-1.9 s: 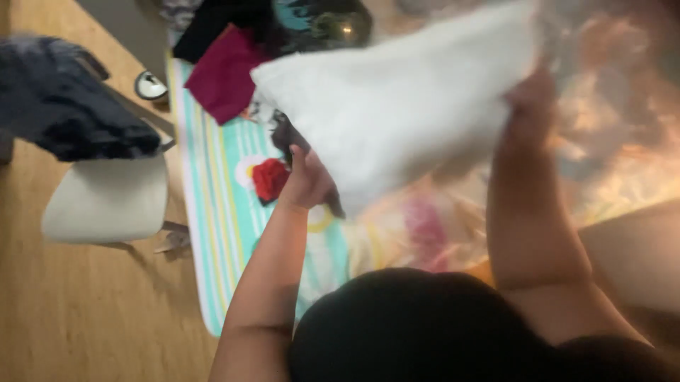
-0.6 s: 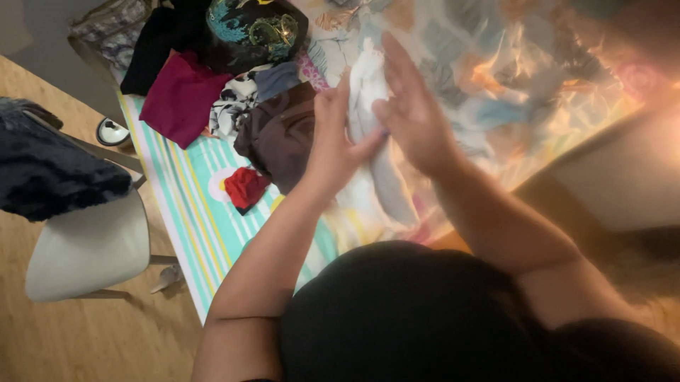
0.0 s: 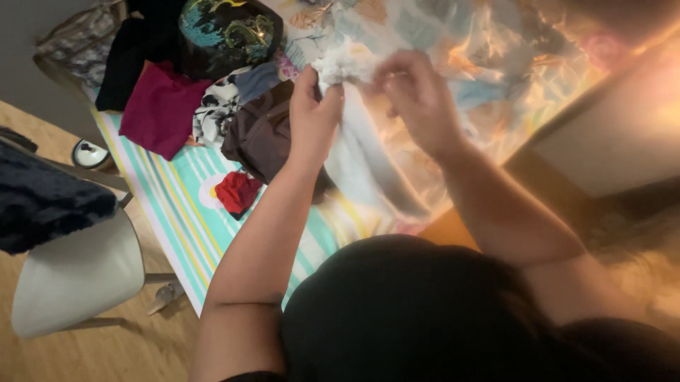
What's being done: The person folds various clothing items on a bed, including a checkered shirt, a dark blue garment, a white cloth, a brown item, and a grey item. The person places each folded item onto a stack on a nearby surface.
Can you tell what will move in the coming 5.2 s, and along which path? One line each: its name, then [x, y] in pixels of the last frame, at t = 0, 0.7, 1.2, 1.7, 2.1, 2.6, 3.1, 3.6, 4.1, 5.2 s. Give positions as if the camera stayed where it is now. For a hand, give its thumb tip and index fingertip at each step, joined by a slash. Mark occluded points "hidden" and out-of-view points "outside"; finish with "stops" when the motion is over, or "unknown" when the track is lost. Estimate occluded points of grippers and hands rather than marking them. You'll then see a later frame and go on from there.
white fringed cloth: [359, 138] [407, 124] [370, 75] [424, 123] [435, 120] [397, 78] [440, 104] [443, 153] [448, 60] [416, 136]
left hand: [340, 85]/[336, 61] [412, 55]/[397, 21] outside [412, 73]/[413, 44] [470, 88]/[465, 15] [320, 12]/outside [352, 52]/[310, 17] [408, 114]/[393, 94] [410, 79]/[417, 65] [399, 174]/[399, 170]
right hand: [390, 83]/[386, 67] [431, 106]/[432, 56] [478, 69]/[488, 50] [459, 105]/[474, 47] [461, 82]/[514, 4] [506, 61]/[520, 47] [506, 81]/[522, 55] [497, 113]/[511, 91] [506, 89]/[519, 67] [427, 184]/[419, 169]

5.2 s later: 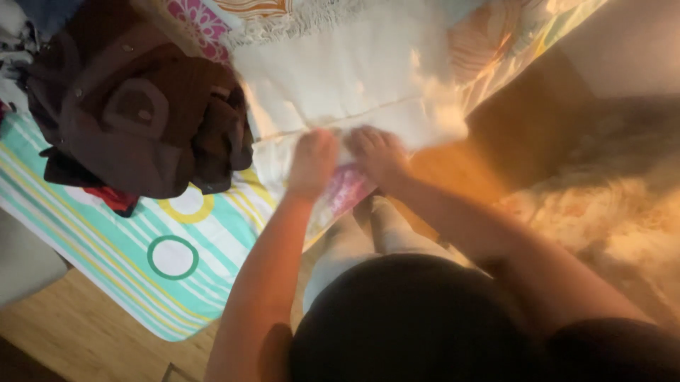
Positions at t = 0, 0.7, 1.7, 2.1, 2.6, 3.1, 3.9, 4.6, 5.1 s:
white fringed cloth: [351, 85] [341, 79] [344, 86] [339, 82] [353, 118] [356, 114] [330, 113] [310, 132] [407, 206]
left hand: [326, 150]/[327, 141] [319, 137]/[321, 124] [320, 124]/[315, 127] [327, 137]/[330, 112] [346, 175]/[340, 165] [351, 162]/[330, 144] [344, 160]/[337, 134] [237, 86]/[290, 55] [379, 157]/[413, 133]
right hand: [364, 163]/[355, 141] [380, 146]/[373, 120] [352, 142]/[345, 124] [353, 141]/[344, 111] [374, 173]/[361, 144] [365, 167]/[346, 137] [343, 132]/[328, 101] [331, 162]/[325, 139] [416, 287]/[461, 205]

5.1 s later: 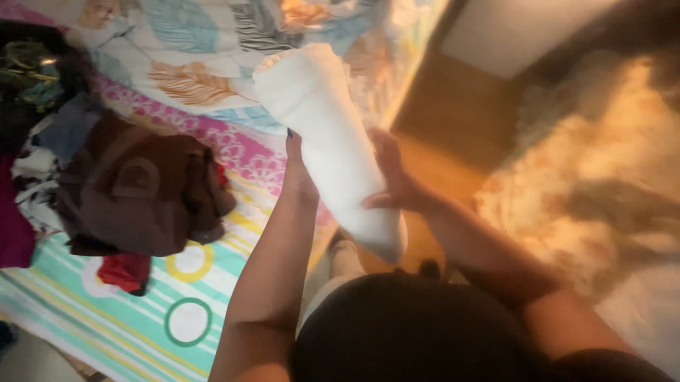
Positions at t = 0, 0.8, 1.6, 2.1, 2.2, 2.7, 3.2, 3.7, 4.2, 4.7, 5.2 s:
white fringed cloth: [335, 149] [434, 234] [530, 311] outside outside [643, 321] outside [657, 297] outside outside outside
left hand: [296, 117]/[320, 104] [400, 194]/[386, 146] [495, 316]/[513, 291] [565, 364]/[545, 369] [559, 363]/[541, 368] [603, 288]/[579, 304] [629, 221]/[596, 241] [613, 261]/[585, 276] [547, 361]/[517, 364] outside [490, 381]/outside
right hand: [368, 205]/[371, 132] [448, 259]/[438, 230] [573, 332]/[558, 315] outside outside outside outside outside outside outside outside

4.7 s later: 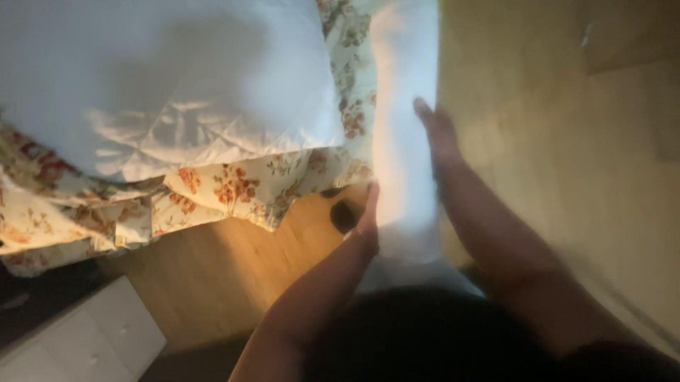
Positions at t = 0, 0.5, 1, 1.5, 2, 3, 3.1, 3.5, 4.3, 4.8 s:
white fringed cloth: [406, 133] [404, 103] [395, 66] [389, 57] [400, 56] [431, 82] [431, 82] [431, 82] hidden hidden
left hand: [380, 176]/[417, 178] [381, 156]/[401, 150] [395, 143]/[390, 141] [397, 125]/[386, 124] [411, 141]/[390, 133] [387, 159]/[371, 135] [376, 191]/[349, 173] [314, 322]/[276, 340] outside outside
right hand: [418, 104]/[407, 110] [406, 87]/[408, 84] [400, 65]/[404, 55] [397, 46]/[395, 44] [422, 84]/[420, 78] [396, 159]/[377, 140] [378, 191]/[361, 170] [326, 339]/[288, 355] outside outside

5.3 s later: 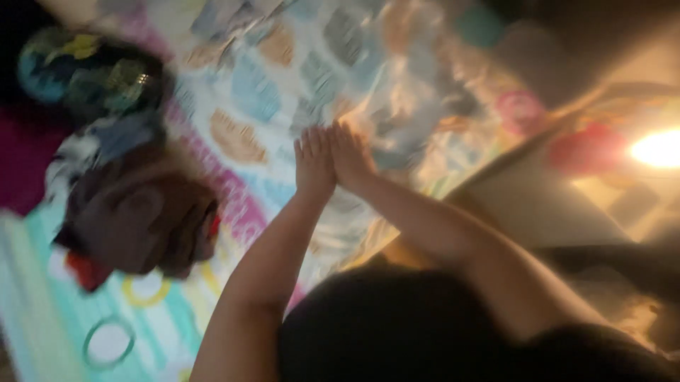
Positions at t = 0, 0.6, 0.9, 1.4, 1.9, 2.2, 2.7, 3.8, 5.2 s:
brown collared shirt: [138, 218] [138, 218] [138, 218] [143, 206] [146, 177] [231, 132] [346, 100] [431, 83] [327, 109]
left hand: [329, 156]/[323, 129] [223, 213]/[207, 185] [182, 242]/[153, 206] [143, 231]/[145, 227] [124, 202]/[106, 189] [247, 175]/[240, 162] [347, 97]/[343, 76] [366, 149]/[374, 137] [312, 107]/[300, 47]
right hand: [334, 157]/[331, 129] [223, 208]/[216, 181] [181, 237]/[168, 217] [171, 249]/[147, 209] [217, 147]/[208, 139] [282, 121]/[286, 103] [402, 88]/[407, 57] [513, 28]/[492, 23] [339, 19]/outside

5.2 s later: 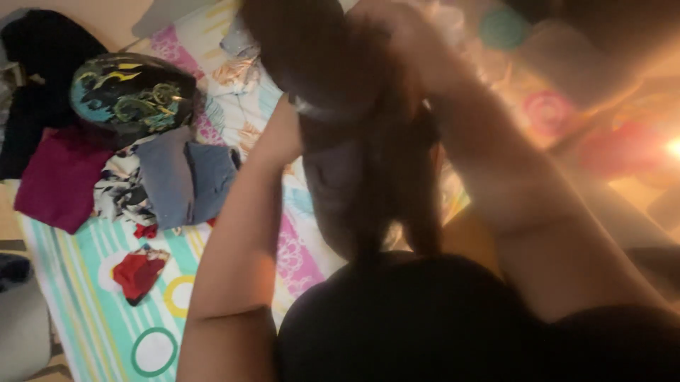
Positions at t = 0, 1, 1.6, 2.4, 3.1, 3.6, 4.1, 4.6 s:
brown collared shirt: [356, 122] [293, 122] [300, 126] [340, 153] [348, 138] [341, 156] [346, 190] [338, 190]
left hand: [342, 122]/[330, 66] [250, 70]/[238, 36] [275, 120]/[238, 60] [311, 158]/[326, 143] [316, 113]/[310, 98] [324, 198]/[322, 195] [329, 204]/[312, 197] [315, 192]/[323, 195]
right hand: [370, 39]/[351, 3] [316, 158]/[303, 82] [329, 92]/[346, 46] [384, 55]/[370, 40] [365, 128]/[376, 100] [357, 205]/[362, 191] [367, 191]/[372, 189] [350, 187]/[351, 181]

